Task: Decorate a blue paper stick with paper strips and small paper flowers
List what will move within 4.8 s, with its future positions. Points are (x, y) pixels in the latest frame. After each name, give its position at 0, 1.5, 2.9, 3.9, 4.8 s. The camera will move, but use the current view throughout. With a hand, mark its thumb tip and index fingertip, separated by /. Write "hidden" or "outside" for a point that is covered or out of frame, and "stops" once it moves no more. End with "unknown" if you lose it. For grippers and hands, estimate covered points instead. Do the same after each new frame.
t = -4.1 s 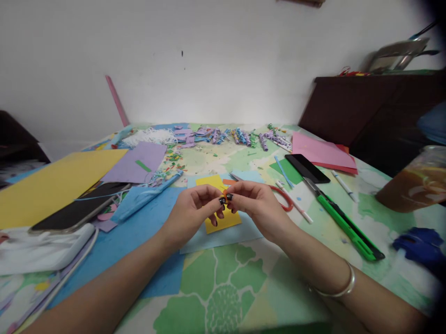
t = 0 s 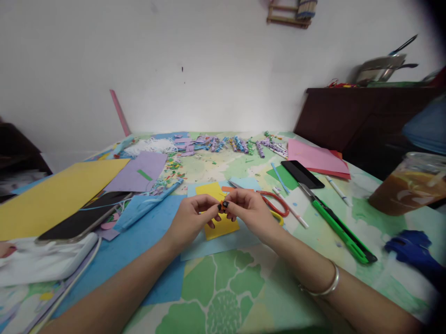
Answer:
small orange and yellow paper flower: (222, 205) (238, 185) (223, 196) (219, 194) (213, 193)
blue dotted paper stick: hidden (216, 194) (212, 241) (208, 236) (214, 235)
left hand: (223, 209)/(223, 211) (210, 204)/(207, 202) (226, 204)/(222, 195) (221, 196)/(220, 192) (220, 194)/(210, 191)
right hand: (222, 205)/(226, 207) (239, 188)/(239, 184) (226, 197)/(230, 191) (228, 196)/(228, 198) (215, 218)/(220, 215)

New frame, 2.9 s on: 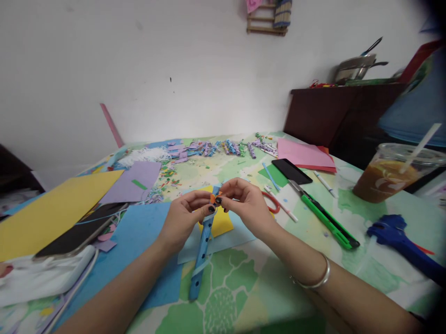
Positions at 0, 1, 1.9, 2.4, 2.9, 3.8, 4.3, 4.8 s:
small orange and yellow paper flower: (213, 199) (210, 197) (204, 196) (205, 199) (204, 200) (210, 201) stops
left hand: (217, 205)/(214, 197) (211, 198)/(211, 195) (210, 196)/(202, 195) (206, 203)/(202, 204) (206, 205)/(202, 205) (210, 206)/(207, 207) (217, 215)/(209, 205) (214, 204)/(208, 206)
right hand: (216, 198)/(220, 193) (217, 198)/(218, 200) (207, 219)/(212, 216) (206, 219)/(210, 213) (207, 217)/(211, 213) (215, 206)/(217, 206) (217, 206)/(220, 206) (214, 206)/(216, 208)

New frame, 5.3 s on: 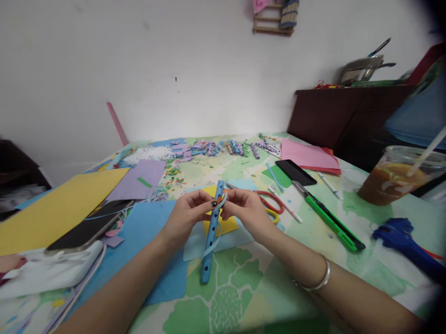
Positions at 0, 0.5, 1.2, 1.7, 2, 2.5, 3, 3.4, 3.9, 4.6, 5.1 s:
small orange and yellow paper flower: (219, 199) (211, 204) (210, 193) (232, 225) (241, 241) (242, 242) (242, 244) (242, 245) (241, 245) stops
blue hot glue gun: (406, 244) (406, 244) (406, 245) outside (321, 287) (313, 289) (313, 291) (313, 292) (317, 291) (311, 295) (312, 296)
left hand: (221, 202)/(213, 205) (214, 205)/(209, 205) (209, 197)/(207, 198) (218, 237)/(229, 240) (227, 261)/(239, 261) (229, 261)/(239, 265) (231, 262)/(237, 265) (232, 264)/(237, 267) (233, 262)/(237, 265) (236, 258)/(238, 268) (236, 259)/(237, 270)
right hand: (220, 205)/(221, 206) (285, 186)/(282, 184) (408, 255)/(418, 256) (421, 291)/(384, 274) (324, 317)/(298, 294) (309, 317)/(285, 293) (308, 319)/(290, 307) (309, 319)/(292, 306) (312, 324)/(291, 303) (308, 325)/(293, 310) (308, 328)/(292, 309)

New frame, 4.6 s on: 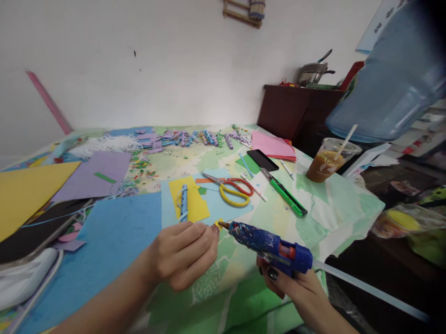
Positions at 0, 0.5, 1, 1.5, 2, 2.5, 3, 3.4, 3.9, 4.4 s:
small orange and yellow paper flower: (218, 225) (218, 226) (219, 224) (218, 217) (173, 174) (168, 177) (163, 170) (175, 183) (179, 186) (178, 185)
blue dotted paper stick: (184, 209) (184, 209) (184, 209) (184, 209) (184, 209) (176, 220) (184, 207) (180, 205) stops
blue hot glue gun: (270, 248) (271, 248) (275, 246) (296, 239) (334, 196) (328, 199) stops
left hand: (214, 234)/(216, 241) (214, 234)/(215, 243) (213, 234)/(215, 242) (209, 225)/(214, 228) (172, 177)/(166, 177) (169, 180)/(164, 179) (162, 174)/(158, 172) (172, 183)/(168, 184) (178, 187)/(172, 187) (180, 186)/(172, 187)
right hand: (268, 269)/(259, 264) (269, 272)/(258, 264) (271, 267)/(258, 257) (289, 244)/(288, 233) (335, 205)/(342, 197) (175, 239)/(189, 241) (188, 231)/(196, 232) (186, 233)/(196, 235) stops

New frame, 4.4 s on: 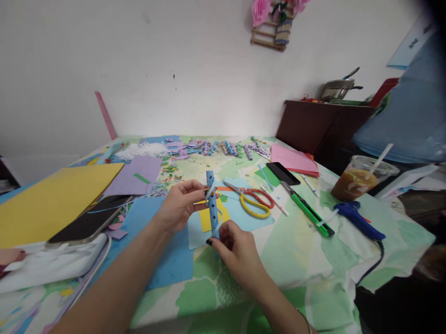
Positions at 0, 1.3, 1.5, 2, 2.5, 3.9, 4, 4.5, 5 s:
small orange and yellow paper flower: (210, 191) (211, 192) (211, 192) (213, 190) (217, 190) (220, 186) (221, 187) (229, 159) (223, 166)
blue dotted paper stick: (213, 212) (212, 212) (212, 212) (215, 211) (214, 213) (222, 214) (222, 215) (237, 161) (235, 164)
small yellow paper piece: (210, 212) (210, 212) (210, 212) (210, 212) (210, 212) (210, 212) (210, 212) (210, 212) (211, 201)
left hand: (212, 192)/(204, 192) (214, 192)/(204, 189) (214, 192)/(205, 187) (207, 180)/(208, 185) (210, 183)/(209, 186) (206, 181)/(209, 183) (204, 179)/(205, 181) (208, 192)/(202, 197) (220, 233)/(232, 217)
right hand: (211, 239)/(220, 241) (211, 240)/(220, 242) (211, 240)/(220, 243) (212, 239)/(221, 242) (211, 239)/(221, 243) (216, 236)/(223, 240) (218, 232)/(224, 235) (239, 178)/(242, 178) (243, 175)/(245, 171)

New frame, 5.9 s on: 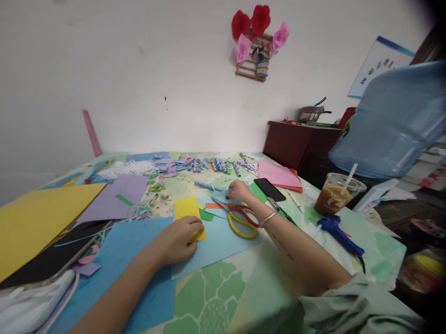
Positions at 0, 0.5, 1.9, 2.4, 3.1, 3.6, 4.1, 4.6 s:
small light blue paper sheet: (220, 203) (219, 203) (218, 167) (191, 211) (212, 212) (213, 229) (204, 222) (212, 222)
orange paper strip: (213, 206) (213, 206) (224, 172) (194, 211) stops
left hand: (192, 241)/(207, 233) (192, 240)/(206, 232) (194, 237)/(206, 230) (196, 210)/(187, 196) (193, 211)/(181, 205) (198, 239)/(193, 238) (210, 243)/(210, 249) (204, 236)/(206, 240)
right hand: (226, 195)/(228, 191) (221, 197)/(221, 193) (229, 165)/(230, 165) (214, 189)/(214, 189) (225, 225)/(214, 218) (223, 236)/(213, 236) (223, 240)/(214, 239) (226, 231)/(220, 237)

